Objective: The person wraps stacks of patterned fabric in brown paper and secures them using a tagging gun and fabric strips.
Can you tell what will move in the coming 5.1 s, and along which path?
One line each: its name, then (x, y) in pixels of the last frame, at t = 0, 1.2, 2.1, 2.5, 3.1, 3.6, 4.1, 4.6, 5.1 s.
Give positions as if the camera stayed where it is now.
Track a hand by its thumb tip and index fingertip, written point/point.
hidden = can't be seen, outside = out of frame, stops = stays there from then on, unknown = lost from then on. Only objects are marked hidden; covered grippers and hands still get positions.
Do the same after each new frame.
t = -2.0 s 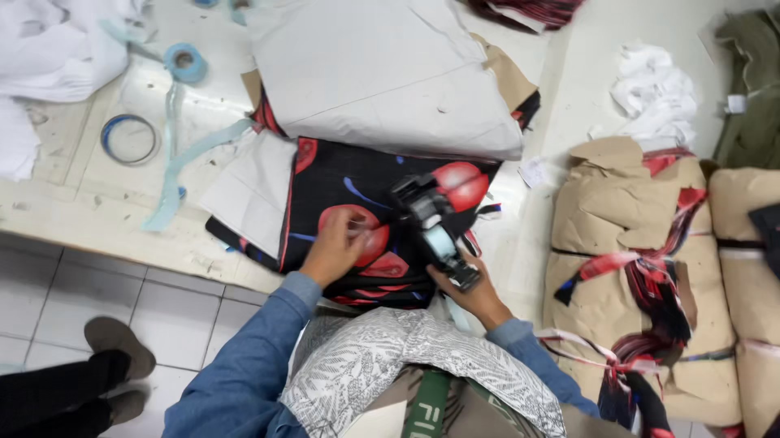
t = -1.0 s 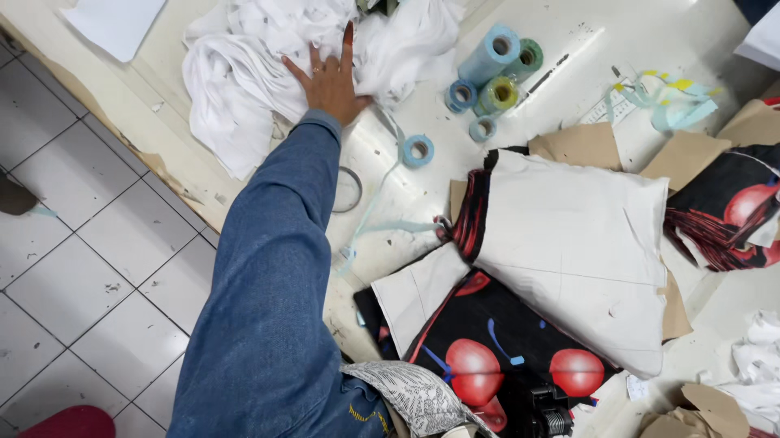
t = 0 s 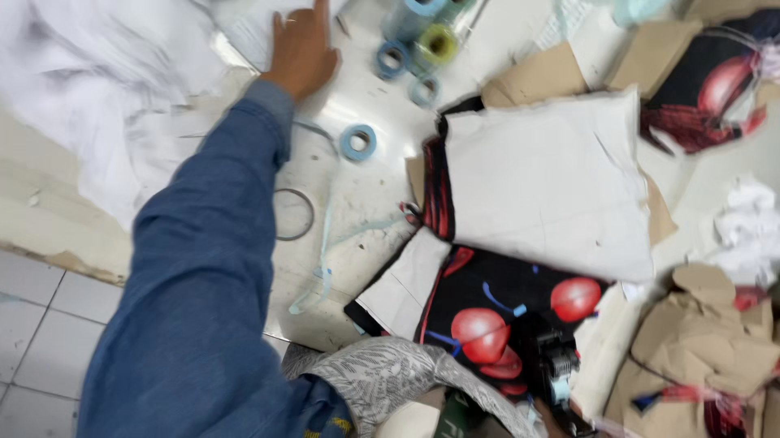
black tagging gun: hidden (585, 336) (614, 336) (590, 332) (618, 342) (619, 339) (611, 333) (608, 335) (614, 339)
stack of black cherry-print fabric: (506, 304) (517, 336) (510, 331) (515, 329) (508, 332) stops
left hand: (335, 58)/outside (490, 314)/(486, 292) (507, 350)/(499, 342) (483, 319)/(479, 314) (505, 361)/(495, 352) (508, 366)/(498, 356) (513, 368)/(500, 358) (519, 371)/(505, 364) (506, 376)/(498, 366)

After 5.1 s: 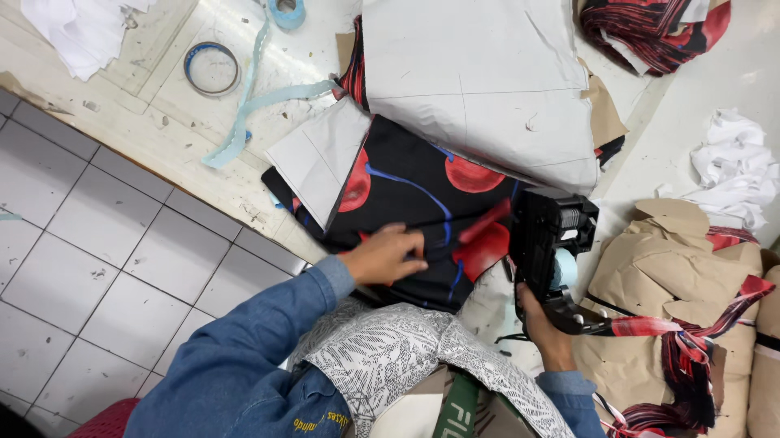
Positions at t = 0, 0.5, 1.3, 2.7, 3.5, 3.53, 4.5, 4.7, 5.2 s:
black tagging gun: (553, 252) (496, 275) (486, 257) (515, 271) (539, 257) (543, 251) (486, 243) (524, 254) (495, 264)
left hand: (424, 269)/(418, 260) (395, 175)/(391, 178) (394, 172)/(391, 165) (403, 196)/(402, 195) (421, 225)/(417, 219) (428, 247)/(423, 240) (416, 200)/(414, 184) (407, 202)/(404, 197) (401, 173)/(396, 166)
right hand: (520, 286)/(517, 300) (484, 321)/(491, 329) (477, 301)/(482, 294) (500, 313)/(506, 324) (513, 295)/(518, 303) (515, 290)/(517, 299) (481, 282)/(487, 286) (503, 299)/(506, 305) (483, 311)/(492, 306)

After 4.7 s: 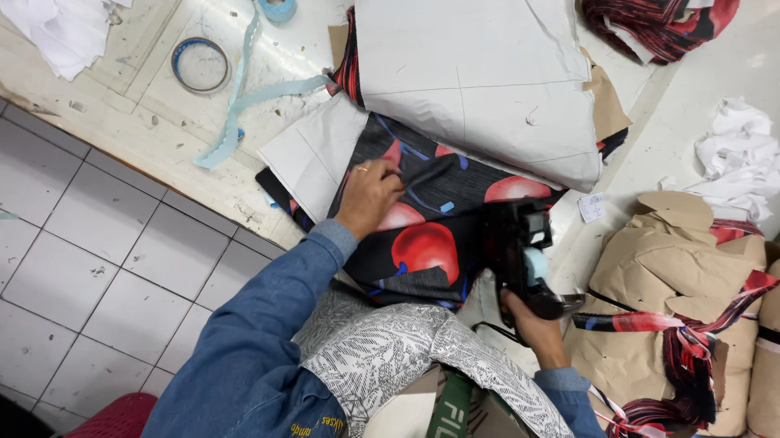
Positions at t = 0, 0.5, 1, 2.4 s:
black tagging gun: (524, 255) (494, 265) (530, 247) (498, 267)
left hand: (405, 203)/(402, 198) (399, 173)/(394, 167) (427, 237)/(420, 224) (393, 174)/(394, 169)
right hand: (502, 301)/(506, 307) (482, 313)/(492, 307) (499, 281)/(510, 291) (483, 313)/(493, 313)

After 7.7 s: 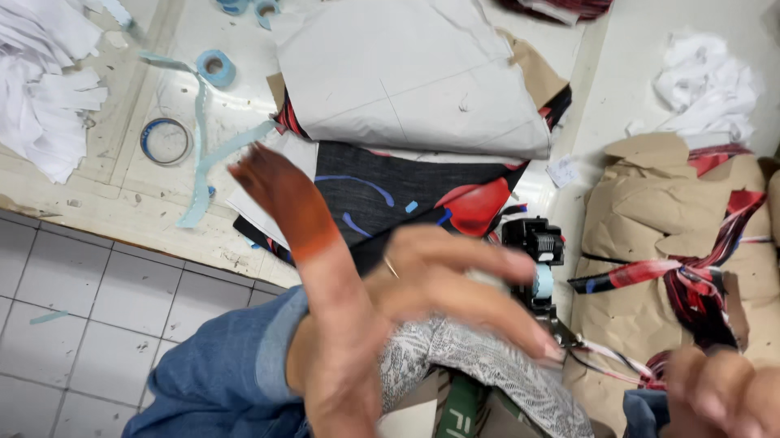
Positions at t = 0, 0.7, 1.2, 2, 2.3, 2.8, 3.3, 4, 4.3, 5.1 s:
black tagging gun: (536, 268) (532, 273) (532, 276) (579, 265) (568, 265) stops
stack of black cherry-print fabric: (408, 201) (410, 227) (409, 226) (432, 246) (432, 246) (432, 246) (384, 150) (406, 166) (399, 169) (421, 146)
large white pattern paper: (405, 79) (405, 79) (405, 79) (405, 79) (405, 79) (405, 79) outside (369, 141) (441, 258) hidden
white pattern paper sheet: (286, 158) (286, 158) (286, 158) (393, 176) (381, 193) (385, 209) (377, 201) hidden hidden hidden
brown pattern paper sheet: (536, 67) (536, 67) (536, 67) (536, 67) (536, 67) (536, 67) outside (415, 119) (401, 144) (410, 126)
small white paper tag: (563, 172) (563, 172) (563, 172) (563, 172) (563, 172) (563, 172) (563, 172) (563, 172) (563, 172) (580, 173)
left hand: (362, 409)/(349, 223) (354, 201)/(350, 207) (351, 201)/(348, 201) (406, 267)/(391, 221) (359, 208)/(307, 160) (399, 305)/(388, 252) (300, 113)/(232, 64) (333, 191)/(388, 167) (317, 287)/(353, 227) (368, 241)/(365, 210)

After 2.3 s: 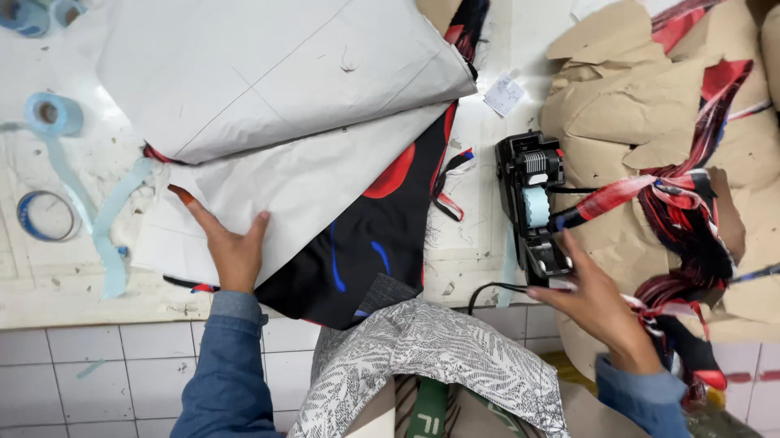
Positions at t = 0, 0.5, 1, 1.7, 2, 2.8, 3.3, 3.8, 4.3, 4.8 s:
stack of black cherry-print fabric: (360, 237) (360, 237) (277, 140) (304, 155) (300, 158) (328, 110) stops
large white pattern paper: (280, 67) (280, 67) (239, 30) (335, 293) (366, 313) hidden hidden hidden hidden hidden
white pattern paper sheet: (274, 204) (281, 223) (268, 218) hidden hidden hidden hidden hidden hidden hidden
brown pattern paper sheet: (436, 12) (436, 12) outside (287, 101) (285, 133) (297, 94) stops
small white paper tag: (503, 94) (503, 94) (503, 94) (503, 94) (503, 94) (526, 81) (282, 189) (71, 250) (24, 235) (8, 238)
light blue label backing strip: (106, 217) (106, 217) (106, 217) (106, 217) (106, 217) (106, 217) (85, 227) (0, 224) stops
left hand: (270, 219)/(179, 192) (346, 309)/(322, 253) (138, 144)/(31, 110) (216, 222)/(259, 178) (247, 325)/(266, 247) (298, 247)/(279, 218) (138, 229)/(88, 202) (43, 258)/outside (23, 248)/outside (33, 241)/outside
right hand: (530, 297)/(568, 235) (375, 28)/outside outside (378, 271)/(365, 251) (402, 301)/(381, 254) (546, 74)/(537, 68) (301, 179)/(285, 162) (126, 230)/(116, 211) (72, 241)/(84, 212) (41, 243)/(41, 228)

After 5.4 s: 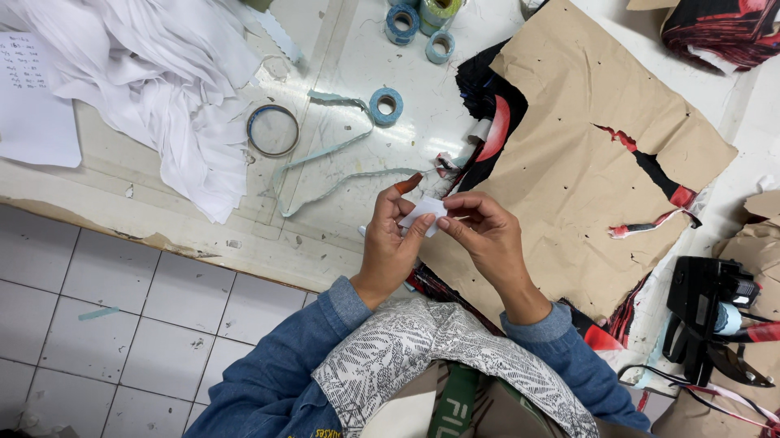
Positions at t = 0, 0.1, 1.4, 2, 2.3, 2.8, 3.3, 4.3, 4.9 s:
small white paper tag: (425, 215) (425, 215) (368, 199) (366, 188) (383, 200) (389, 207) (405, 212) (383, 216) (390, 224)
red and white fabric strip: (446, 165) (446, 165) (436, 133) (382, 192) (398, 195) (403, 200) (421, 201) (392, 208) (383, 193)
left hand: (429, 222)/(411, 187) (426, 223)/(410, 188) (371, 202)/(374, 167) (375, 189)/(327, 151) (384, 200)/(340, 161) (395, 204)/(345, 156) (396, 221)/(363, 163) (387, 216)/(343, 161) (371, 194)/(335, 162)
right hand: (438, 226)/(447, 211) (438, 225)/(448, 211) (447, 135)/(447, 150) (388, 189)/(387, 186) (397, 196)/(403, 198) (404, 205)/(405, 199) (412, 204)/(417, 202) (398, 218)/(392, 201) (406, 222)/(401, 220)

